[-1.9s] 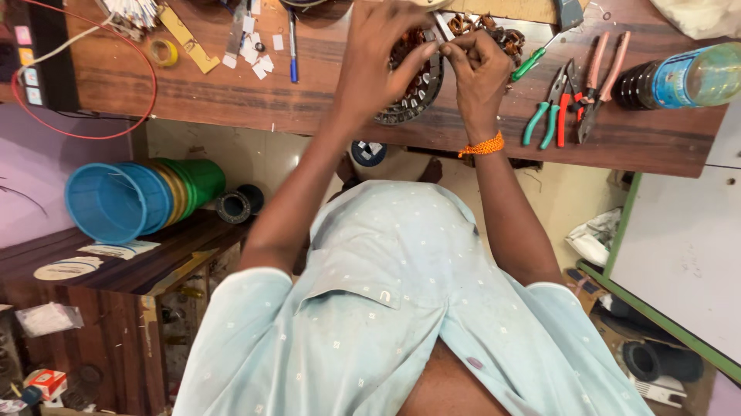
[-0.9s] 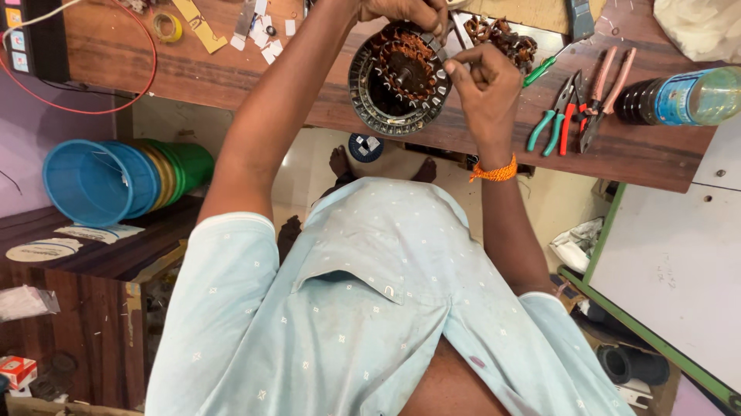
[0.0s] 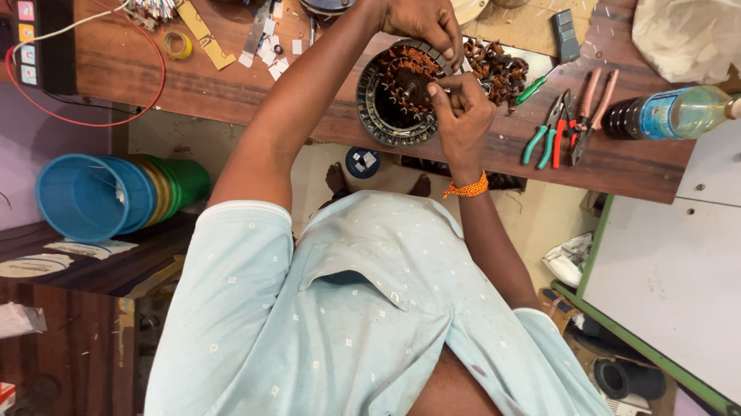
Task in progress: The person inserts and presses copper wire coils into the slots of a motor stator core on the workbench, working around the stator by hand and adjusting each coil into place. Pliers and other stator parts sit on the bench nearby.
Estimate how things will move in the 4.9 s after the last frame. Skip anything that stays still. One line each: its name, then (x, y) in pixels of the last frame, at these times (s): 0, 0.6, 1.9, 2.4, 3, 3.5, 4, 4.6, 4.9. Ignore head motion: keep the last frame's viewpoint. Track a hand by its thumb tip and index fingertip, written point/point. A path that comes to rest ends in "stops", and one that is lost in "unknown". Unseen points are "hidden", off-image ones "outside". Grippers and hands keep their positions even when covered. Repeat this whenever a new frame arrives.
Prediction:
motor stator core with copper windings: (413, 76) (419, 73) (419, 86) (419, 112) (419, 102) (423, 99) (430, 99) (419, 105) (428, 103)
left hand: (453, 61)/(458, 65) (460, 54)/(466, 59) (439, 101)/(460, 71) (431, 105)/(422, 81) (420, 96)/(410, 70) (430, 87)/(421, 66) (433, 84)/(424, 66) (425, 70)/(431, 66) (425, 73)/(432, 65)
right hand: (433, 84)/(439, 88) (463, 73)/(464, 78) (423, 118)/(428, 119) (462, 85)/(462, 88) (458, 93)/(460, 93) (462, 81)/(465, 84) (432, 48)/(437, 50) (423, 73)/(437, 71) (428, 105)/(441, 112)

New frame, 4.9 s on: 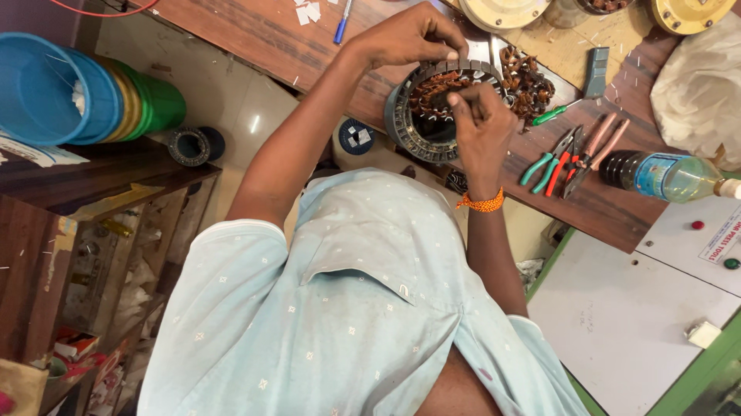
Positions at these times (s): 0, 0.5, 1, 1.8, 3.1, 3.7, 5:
motor stator core with copper windings: (452, 91) (461, 87) (464, 88) (466, 84) (460, 84) (459, 80) (455, 100)
left hand: (458, 60)/(466, 54) (472, 81)/(463, 44) (474, 80)/(465, 57) (473, 75)/(466, 54) (461, 50)/(478, 11) (458, 71)/(460, 42) (474, 105)/(478, 66)
right hand: (453, 94)/(463, 105) (500, 91)/(502, 91) (508, 72)/(510, 73) (493, 42)/(500, 47) (466, 89)/(475, 92) (458, 96)/(464, 98) (487, 128)/(487, 126)

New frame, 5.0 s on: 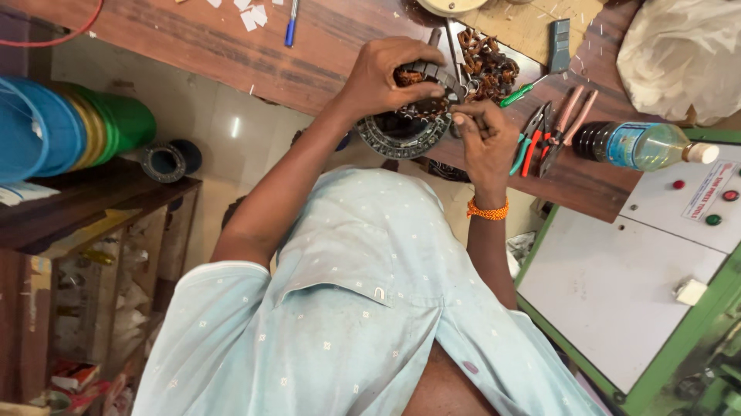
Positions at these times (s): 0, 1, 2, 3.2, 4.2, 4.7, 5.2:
left hand: (441, 94)/(440, 55) (443, 107)/(436, 81) (434, 50)/(435, 50) (443, 95)/(441, 69) (441, 95)/(433, 70) (439, 67)/(433, 57) (444, 56)/(448, 51)
right hand: (457, 115)/(457, 113) (462, 85)/(466, 88) (436, 32)/(450, 28) (470, 96)/(475, 95) (455, 80)/(462, 87) (443, 47)/(447, 54) (450, 35)/(462, 39)

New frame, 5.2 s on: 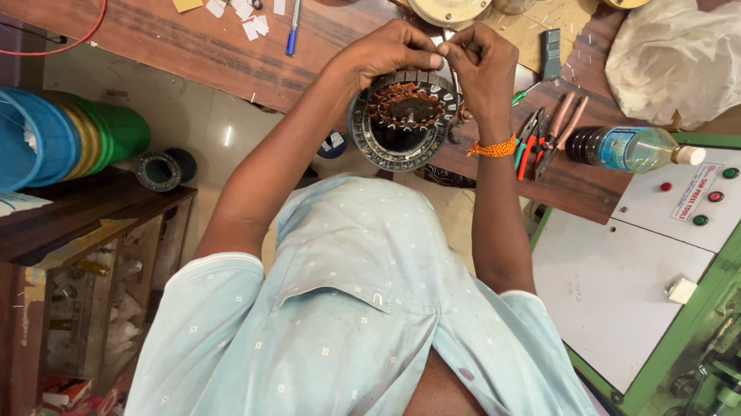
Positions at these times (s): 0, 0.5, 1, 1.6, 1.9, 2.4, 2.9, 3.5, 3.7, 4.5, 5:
left hand: (438, 65)/(442, 60) (413, 68)/(416, 66) (420, 67)/(424, 62) (429, 96)/(430, 70) (433, 88)/(431, 66) (431, 60)/(426, 38) (418, 68)/(425, 67) (436, 101)/(422, 69) (436, 93)/(421, 64) (444, 55)/(450, 46) (423, 65)/(431, 62)
right hand: (444, 44)/(455, 48) (434, 88)/(442, 87) (423, 112)/(429, 112) (446, 125)/(448, 124) (465, 76)/(467, 76) (435, 52)/(441, 50) (422, 85)/(433, 84) (447, 113)/(450, 110) (459, 89)/(460, 85) (444, 43)/(452, 42) (435, 71)/(444, 69)

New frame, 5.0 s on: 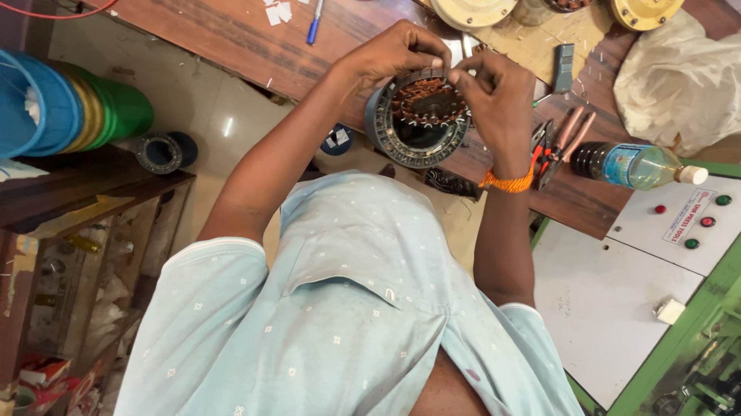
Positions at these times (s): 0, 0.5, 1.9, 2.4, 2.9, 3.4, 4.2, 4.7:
motor stator core with copper windings: (432, 97) (441, 97) (447, 102) (448, 100) (437, 101) (438, 103) (435, 100) (443, 103)
left hand: (441, 69)/(449, 67) (456, 88)/(453, 65) (459, 95)/(456, 74) (462, 87)/(452, 61) (452, 69)/(459, 66) (450, 79)/(457, 77) (442, 73)/(450, 72) (454, 104)/(445, 67)
right hand: (454, 75)/(463, 74) (454, 113)/(461, 123) (483, 95)/(483, 96) (469, 65)/(470, 64) (458, 57)/(475, 58) (447, 100)/(457, 108) (444, 97)/(451, 100) (457, 116)/(462, 117)

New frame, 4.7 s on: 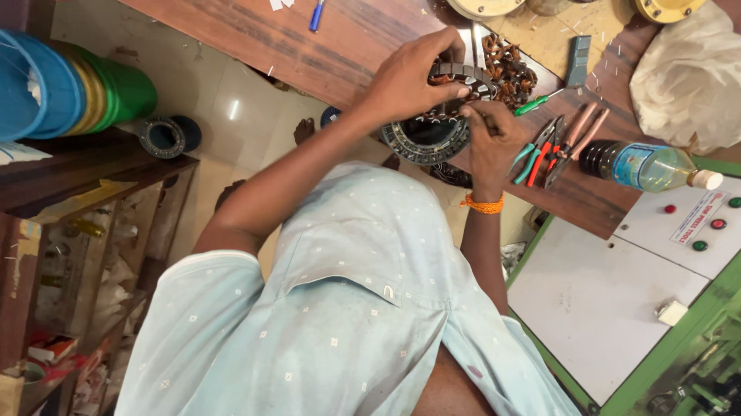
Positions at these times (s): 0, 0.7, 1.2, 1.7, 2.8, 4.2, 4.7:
left hand: (463, 95)/(455, 56) (465, 82)/(460, 57) (462, 59)/(470, 54) (449, 61)/(459, 56) (474, 81)/(472, 54) (470, 88)/(471, 52) (472, 75)/(472, 50)
right hand: (466, 107)/(470, 108) (481, 55)/(486, 55) (470, 45)/(484, 48) (453, 91)/(461, 83) (491, 51)/(496, 49) (472, 104)/(479, 108) (500, 51)/(505, 53)

